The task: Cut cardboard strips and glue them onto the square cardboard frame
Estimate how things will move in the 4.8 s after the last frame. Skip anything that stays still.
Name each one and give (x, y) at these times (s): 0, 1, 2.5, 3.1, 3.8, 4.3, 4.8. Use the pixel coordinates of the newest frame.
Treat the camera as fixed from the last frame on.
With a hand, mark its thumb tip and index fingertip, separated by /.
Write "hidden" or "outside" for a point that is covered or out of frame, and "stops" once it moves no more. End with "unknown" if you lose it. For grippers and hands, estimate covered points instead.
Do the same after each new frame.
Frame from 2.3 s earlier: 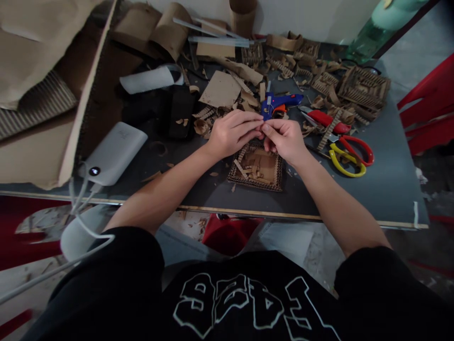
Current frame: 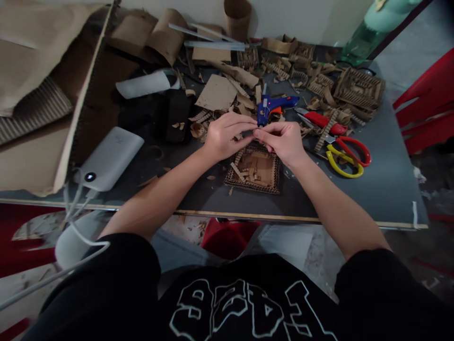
blue hot glue gun: (275, 103) (276, 90) (317, 81) (292, 105) (291, 105) stops
left hand: (255, 136)/(256, 128) (249, 128)/(248, 125) (251, 129)/(252, 127) (255, 135)/(254, 133) stops
right hand: (250, 132)/(256, 137) (284, 102)/(274, 86) (298, 95)/(299, 69) (286, 114)/(292, 87) (289, 115)/(290, 88) (287, 118)/(292, 92) (289, 117)/(292, 94)

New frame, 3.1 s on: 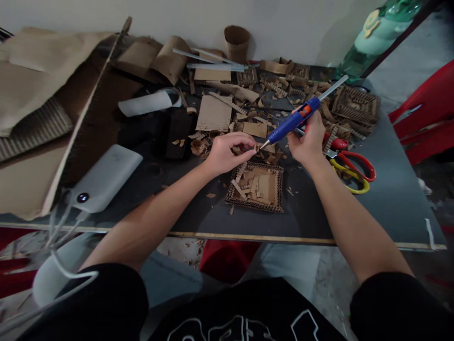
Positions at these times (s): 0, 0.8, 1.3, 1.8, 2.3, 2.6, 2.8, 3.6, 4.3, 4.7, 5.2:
blue hot glue gun: (292, 121) (290, 121) (290, 123) (289, 123) (297, 119) (297, 119) (295, 118) (273, 108) (272, 120) stops
small cardboard strip: (256, 148) (256, 148) (257, 150) (257, 150) (257, 150) (257, 150) (258, 149) (249, 138) (261, 146) (263, 147) (262, 152)
left hand: (256, 151)/(255, 149) (256, 152)/(255, 150) (255, 153)/(256, 150) (255, 153)/(255, 151) (256, 153)/(256, 150) (255, 153)/(257, 150) (255, 153)/(257, 150) (248, 141)/(247, 137) (261, 149)/(258, 146) (265, 153)/(262, 146) (260, 160)/(262, 150)
right hand: (287, 130)/(291, 104) (289, 130)/(289, 105) (287, 133)/(291, 109) (289, 132)/(291, 111) (290, 128)/(296, 109) (287, 128)/(293, 110) (287, 128)/(293, 110) (269, 122)/(277, 113) (251, 148)/(255, 152) (262, 148)/(262, 155) (259, 157)/(263, 158)

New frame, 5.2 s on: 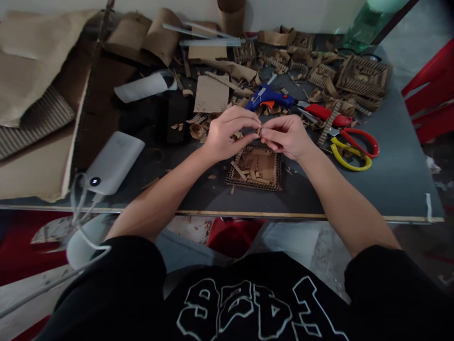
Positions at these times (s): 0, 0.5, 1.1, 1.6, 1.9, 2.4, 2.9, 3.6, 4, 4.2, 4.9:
small cardboard strip: (260, 131) (259, 131) (258, 130) (258, 131) (259, 132) (262, 136) (263, 138) (263, 139) (262, 135) (259, 132) (260, 129)
left hand: (258, 139)/(260, 129) (256, 143)/(260, 132) (256, 136)/(259, 128) (258, 139)/(259, 131) (259, 143)/(257, 130) (264, 145)/(265, 133) (265, 150)/(265, 134) (266, 150)/(266, 134) (264, 147)/(266, 133) (262, 142)/(265, 129) (260, 137)/(263, 125)
right hand: (255, 134)/(261, 137) (254, 138)/(258, 137) (253, 135)/(262, 136) (249, 136)/(259, 136) (248, 135)/(258, 137) (256, 140)/(264, 140) (257, 141)/(265, 141) (261, 142)/(263, 141) (259, 138)/(263, 139) (255, 134)/(261, 136) (253, 131)/(262, 135)

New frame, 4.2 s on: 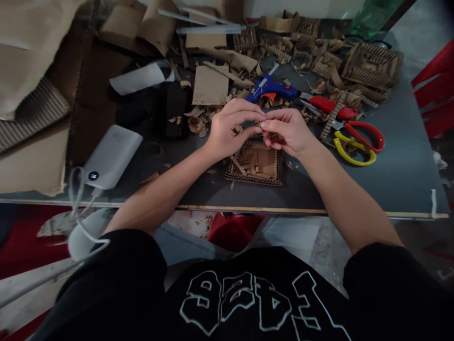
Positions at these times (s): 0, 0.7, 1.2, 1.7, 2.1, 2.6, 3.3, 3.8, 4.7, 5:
left hand: (262, 134)/(266, 122) (261, 130)/(264, 117) (261, 130)/(265, 118) (262, 132)/(264, 120) (262, 130)/(266, 120) (261, 128)/(264, 119) (260, 129)/(268, 117) (257, 126)/(261, 113) (255, 134)/(264, 119) (255, 131)/(263, 121)

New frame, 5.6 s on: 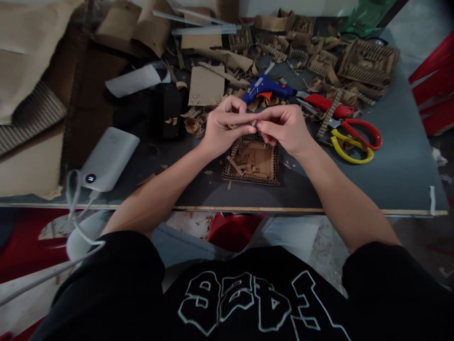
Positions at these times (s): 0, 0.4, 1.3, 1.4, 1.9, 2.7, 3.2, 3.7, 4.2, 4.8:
small cardboard strip: (255, 123) (255, 124) (251, 117) (251, 117) (247, 114) (250, 115) (253, 116) stops
left hand: (255, 133)/(259, 114) (254, 133)/(258, 114) (250, 126)/(260, 109) (250, 127)/(261, 110) (245, 122)/(256, 107) (250, 128)/(263, 108) (251, 123)/(254, 114) (252, 120)/(254, 113) (250, 120)/(251, 112) (252, 122)/(251, 110)
right hand: (249, 124)/(258, 127) (249, 124)/(254, 129) (277, 99)/(269, 100) (266, 111)/(262, 105) (249, 131)/(245, 119) (262, 121)/(255, 117) (258, 121)/(254, 114) (255, 118)/(253, 115) (254, 120)/(251, 115) (257, 118)/(253, 112)

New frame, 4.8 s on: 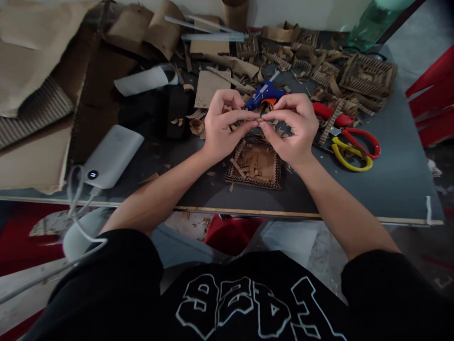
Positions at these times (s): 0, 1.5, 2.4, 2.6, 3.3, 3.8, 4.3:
small cardboard strip: (260, 119) (263, 146) (257, 118) (260, 118) (259, 121) stops
left hand: (257, 127)/(257, 115) (266, 151)/(260, 147) (257, 121)/(258, 119) (257, 122)/(259, 119) (260, 124)/(256, 123) stops
right hand: (263, 123)/(259, 117) (286, 112)/(270, 114) (251, 135)/(251, 124) (258, 124)/(256, 124) (260, 123)/(255, 126) stops

